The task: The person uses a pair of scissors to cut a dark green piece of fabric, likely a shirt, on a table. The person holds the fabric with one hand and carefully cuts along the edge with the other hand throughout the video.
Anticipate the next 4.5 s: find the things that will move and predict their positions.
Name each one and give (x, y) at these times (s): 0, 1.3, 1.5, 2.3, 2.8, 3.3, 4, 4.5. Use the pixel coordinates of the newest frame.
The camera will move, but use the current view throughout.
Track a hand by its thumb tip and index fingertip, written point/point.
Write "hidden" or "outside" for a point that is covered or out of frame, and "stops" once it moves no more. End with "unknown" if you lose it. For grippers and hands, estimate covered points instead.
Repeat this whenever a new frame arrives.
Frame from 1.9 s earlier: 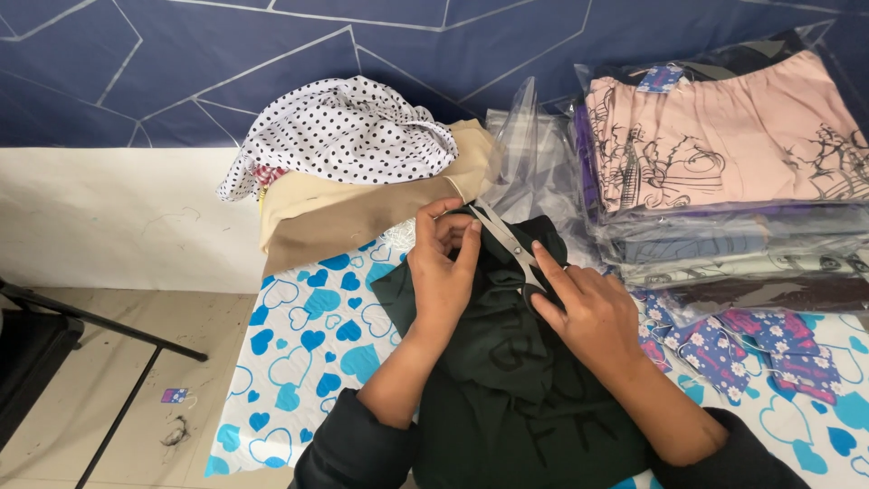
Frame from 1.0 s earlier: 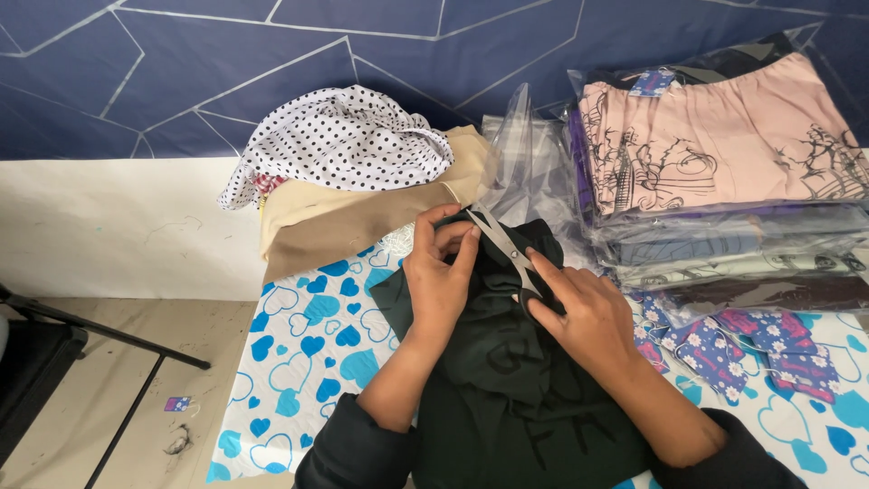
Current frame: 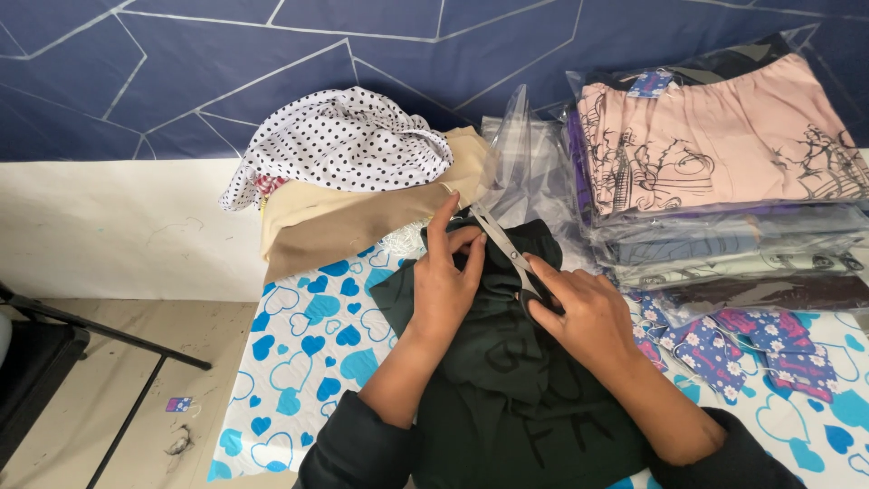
metal scissors with black handles: (515, 255) (560, 246) (528, 255) (561, 247) (544, 256) (518, 258) stops
left hand: (479, 239)/(454, 198) (507, 264)/(504, 266) (493, 240)/(496, 243) (504, 302)/(495, 280) (472, 225)/(479, 234) (470, 224)/(474, 223) stops
right hand: (533, 299)/(528, 263) (544, 277)/(555, 245) (530, 299)/(537, 253) (543, 284)/(551, 259) (533, 283)/(548, 243) (536, 292)/(531, 255) (539, 292)/(529, 258) (533, 298)/(527, 262)

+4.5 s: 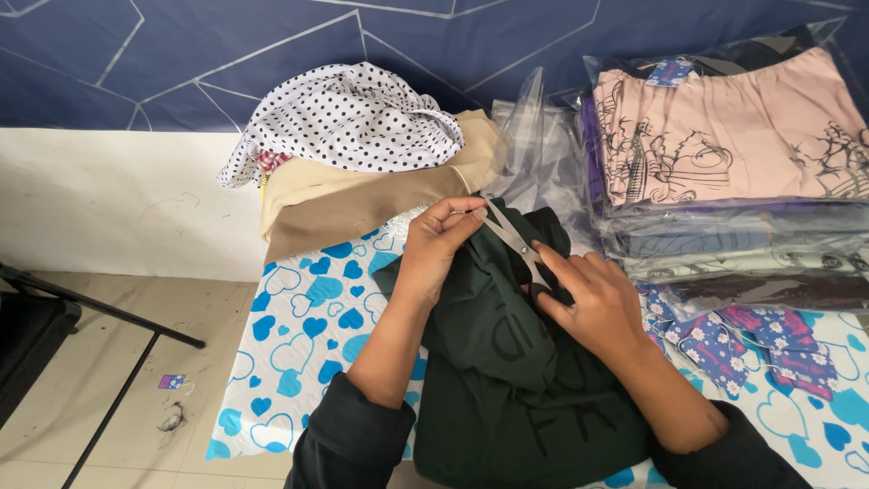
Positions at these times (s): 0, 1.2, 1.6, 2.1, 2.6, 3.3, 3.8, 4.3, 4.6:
metal scissors with black handles: (524, 250) (558, 243) (532, 258) (587, 238) (552, 244) (546, 236) (530, 253) stops
left hand: (483, 214)/(485, 202) (499, 234)/(504, 205) (527, 284)/(543, 236) (512, 270)/(519, 261) (483, 218)/(489, 218) (460, 206)/(463, 214) (462, 208)/(464, 213) (467, 210)/(469, 210) (467, 208)/(469, 208)
right hand: (540, 288)/(537, 250) (543, 274)/(562, 236) (531, 294)/(541, 257) (564, 264)/(574, 247) (546, 281)/(568, 246) (534, 292)/(549, 248) (557, 288)/(548, 250) (557, 284)/(548, 251) (562, 280)/(549, 251)

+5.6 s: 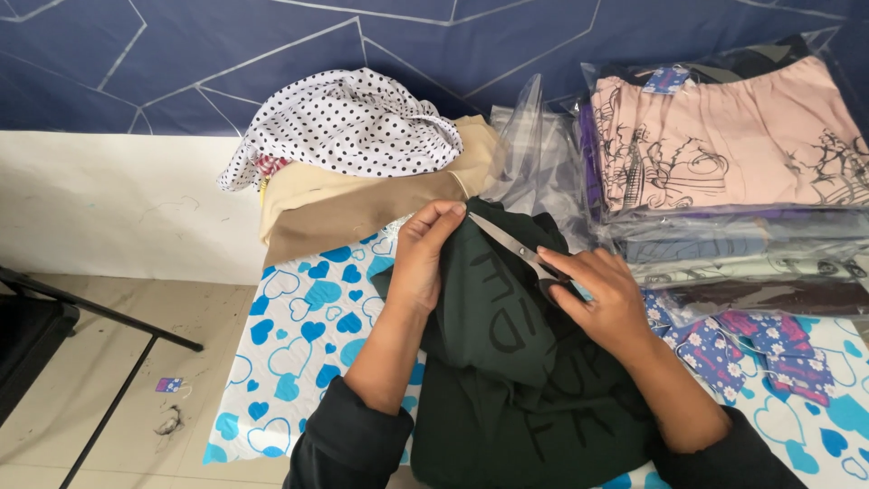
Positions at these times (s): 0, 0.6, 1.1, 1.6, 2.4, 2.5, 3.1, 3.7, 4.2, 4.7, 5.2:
metal scissors with black handles: (521, 250) (521, 254) (521, 253) (522, 252) (538, 240) (540, 243) (519, 259) stops
left hand: (460, 208)/(462, 210) (464, 211)/(466, 204) (459, 210)/(459, 198) (465, 214)/(466, 203) (483, 214)/(491, 228) (484, 223)/(482, 235) (459, 215)/(462, 223) (459, 210)/(457, 220) (459, 210)/(458, 221) (461, 210)/(460, 222) (470, 215)/(466, 226)

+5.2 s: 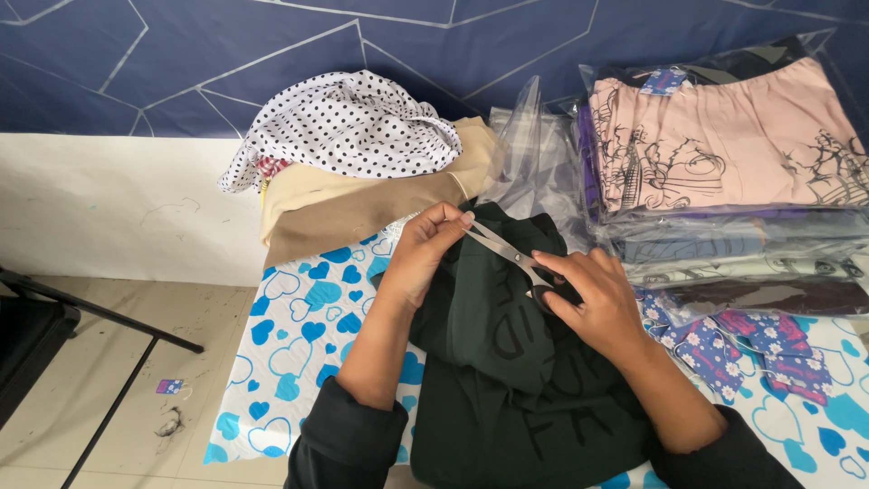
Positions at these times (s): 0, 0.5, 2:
metal scissors with black handles: (517, 257) (552, 234) hidden
left hand: (468, 216)/(465, 226) (478, 220)/(477, 229) (471, 315)/(458, 277)
right hand: (547, 290)/(534, 254) (570, 274)/(571, 234) (515, 232)/(528, 196)

